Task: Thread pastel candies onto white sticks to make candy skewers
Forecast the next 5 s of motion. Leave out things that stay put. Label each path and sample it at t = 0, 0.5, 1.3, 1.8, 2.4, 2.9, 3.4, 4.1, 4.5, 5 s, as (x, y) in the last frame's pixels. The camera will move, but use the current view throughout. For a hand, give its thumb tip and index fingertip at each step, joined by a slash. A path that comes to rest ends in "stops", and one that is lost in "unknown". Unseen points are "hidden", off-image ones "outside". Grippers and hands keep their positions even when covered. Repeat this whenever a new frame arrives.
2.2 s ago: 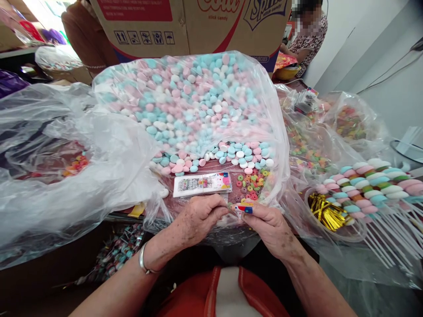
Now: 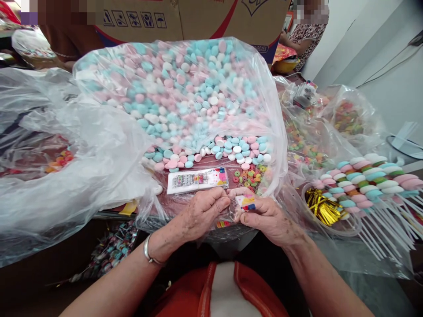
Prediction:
clear printed candy wrapper: (231, 214) (229, 214) (225, 205) (207, 206) (207, 201) (225, 206) (227, 208) (223, 207) (232, 204) (238, 201)
left hand: (229, 200)/(222, 214) (230, 196)/(222, 213) (228, 210)/(227, 205) (198, 205)/(204, 203) (195, 199)/(200, 200) (217, 202)/(221, 207) (218, 206)/(219, 210) (218, 218)/(219, 209) (226, 215)/(228, 213) (231, 205)/(230, 213)
right hand: (242, 218)/(236, 220) (243, 221)/(230, 195) (234, 213)/(231, 223) (230, 199)/(231, 211) (230, 198)/(227, 199) (238, 209)/(230, 206) (242, 202)/(238, 207) (235, 213)/(233, 223) (239, 207)/(233, 218) (242, 204)/(242, 215)

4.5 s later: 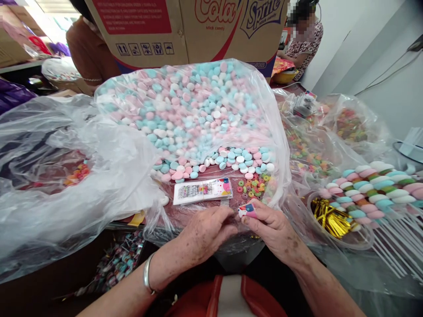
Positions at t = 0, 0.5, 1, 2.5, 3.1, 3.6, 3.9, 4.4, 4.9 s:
clear printed candy wrapper: (237, 215) (243, 212) (249, 204) (232, 219) (221, 225) (225, 229) (223, 241) (236, 273) (245, 271)
pastel candy skewer: hidden hidden hidden (315, 199) (278, 212) (266, 219) (264, 226) (263, 253) (261, 259)
left hand: (232, 226)/(233, 224) (236, 216)/(235, 224) (242, 209)/(240, 205) (236, 209)/(234, 218) (233, 213)/(232, 221) (235, 219)/(232, 225) (248, 242)/(245, 238) (264, 277)/(261, 267) (276, 284)/(262, 266)
right hand: (244, 218)/(239, 229) (247, 215)/(247, 226) (259, 205)/(255, 210) (389, 223)/(372, 215) (343, 223)/(325, 217) (323, 221)/(309, 221) (323, 220)/(306, 219) (314, 234)/(318, 245) (286, 235)/(299, 247)

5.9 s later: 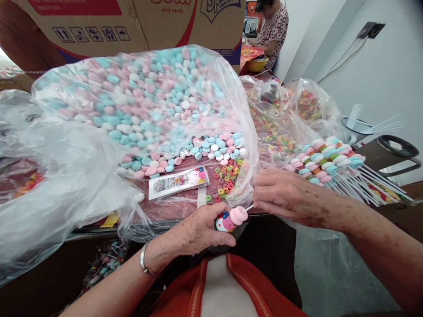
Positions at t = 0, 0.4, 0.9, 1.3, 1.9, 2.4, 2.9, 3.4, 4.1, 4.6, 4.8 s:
clear printed candy wrapper: (222, 225) (223, 237) (213, 229) (223, 210) (204, 243) (203, 226) (212, 221) (220, 217) (216, 220) (217, 231) (225, 232)
pastel candy skewer: (226, 222) (228, 229) (215, 227) (223, 210) (206, 241) (204, 225) (211, 224) (217, 222) (216, 222) (217, 230) (226, 231)
gold twist tie: hidden hidden hidden hidden hidden hidden hidden hidden hidden (293, 164) (285, 168)
left hand: (239, 242)/(233, 225) (247, 244)/(245, 223) (231, 196)/(232, 211) (227, 192)/(222, 203) (224, 220)/(230, 224) (227, 207)/(219, 223) (226, 218)/(232, 222) (226, 208)/(224, 219) (226, 210)/(225, 220) (231, 212)/(230, 219) (238, 213)/(237, 219)
right hand: (256, 205)/(269, 211) (240, 217)/(242, 222) (237, 191)/(228, 181) (222, 204)/(225, 204) (227, 215)/(219, 216) (236, 208)/(222, 195) (234, 217)/(238, 225) (297, 182)/(290, 181) (292, 182)/(289, 185) (301, 175)/(294, 170) (280, 180)/(275, 179)

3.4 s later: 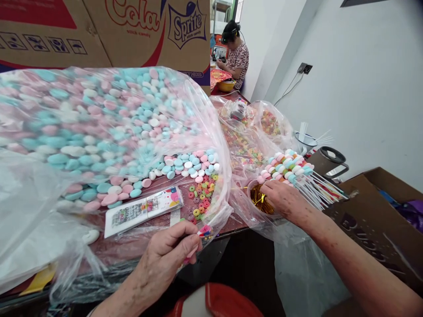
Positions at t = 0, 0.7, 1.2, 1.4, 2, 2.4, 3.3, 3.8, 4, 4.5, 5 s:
clear printed candy wrapper: (194, 249) (190, 254) (190, 268) (199, 268) (189, 254) (179, 279) (195, 263) (65, 264) outside hidden hidden
pastel candy skewer: (191, 256) (189, 256) (191, 267) (200, 267) (189, 253) (180, 278) (195, 261) (65, 264) outside hidden hidden
gold twist tie: hidden hidden (263, 178) (256, 183) (203, 224) hidden hidden hidden hidden hidden hidden
left hand: (200, 236)/(199, 250) (201, 238)/(200, 250) (205, 241)/(204, 249) (212, 242)/(212, 248) (200, 222)/(199, 229) (205, 267)/(207, 268) (112, 216)/(183, 219) (91, 283)/(89, 271) outside (134, 230)/(137, 219) (161, 196)/(165, 198)
right hand: (268, 194)/(263, 194) (264, 195)/(263, 198) (269, 188)/(264, 184) (251, 197)/(247, 196) (210, 227)/(202, 231) (211, 265)/(206, 267) (193, 211)/(191, 220) (149, 273)/(146, 291) (171, 250)/(171, 264) (170, 257)/(168, 272) (171, 255)/(167, 269)

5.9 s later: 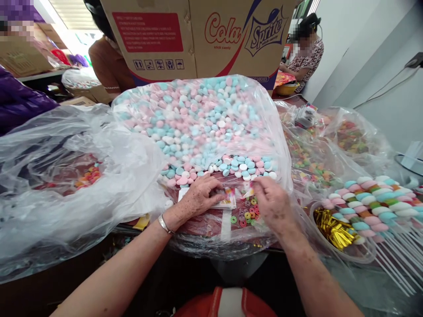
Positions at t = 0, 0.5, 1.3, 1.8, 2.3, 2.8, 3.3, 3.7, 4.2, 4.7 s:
clear printed candy wrapper: (235, 191) (248, 200) (243, 213) (242, 219) (240, 227) (240, 227) (237, 229) (236, 235) (247, 222) (248, 217)
left hand: (223, 196)/(225, 191) (248, 200)/(249, 196) (250, 209)/(246, 215) (249, 212)/(247, 218) (247, 209)/(244, 219) (244, 211)/(243, 221) (247, 213)/(242, 222) (248, 218)/(246, 217) (244, 219)/(239, 228) (240, 216)/(237, 226)
right hand: (256, 183)/(249, 185) (268, 194)/(272, 209) (261, 204)/(260, 212) (263, 206)/(257, 207) (258, 210)/(252, 208) (258, 212)/(260, 197) (260, 210)/(251, 209) (257, 217)/(255, 217) (259, 216)/(260, 223) (263, 211)/(261, 220)

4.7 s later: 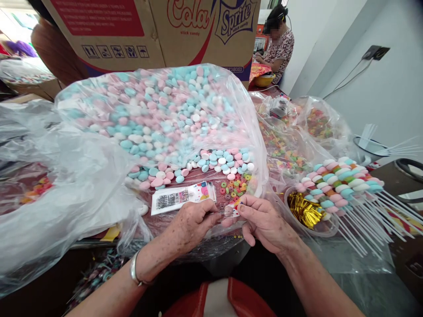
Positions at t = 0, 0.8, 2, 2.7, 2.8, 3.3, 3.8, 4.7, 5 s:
clear printed candy wrapper: (225, 212) (223, 213) (208, 237) (230, 193) (234, 190) (226, 190) stops
stack of printed candy wrappers: (182, 197) (182, 197) (182, 197) (188, 195) (183, 204) (189, 201) (190, 209) (184, 218) (177, 215)
left hand: (217, 213)/(215, 223) (216, 214)/(212, 222) (212, 242)/(209, 251) (191, 203)/(193, 194) (189, 193)/(195, 193) (190, 207)/(200, 190) (193, 219)/(206, 203) (192, 222)/(203, 210) unknown
right hand: (237, 205)/(237, 214) (232, 220)/(232, 218) (230, 236)/(226, 231) (251, 197)/(248, 199) (252, 196)/(250, 196) (251, 191)/(246, 179) (222, 185)/(217, 172) (213, 201)/(209, 205) (213, 208)/(210, 205)

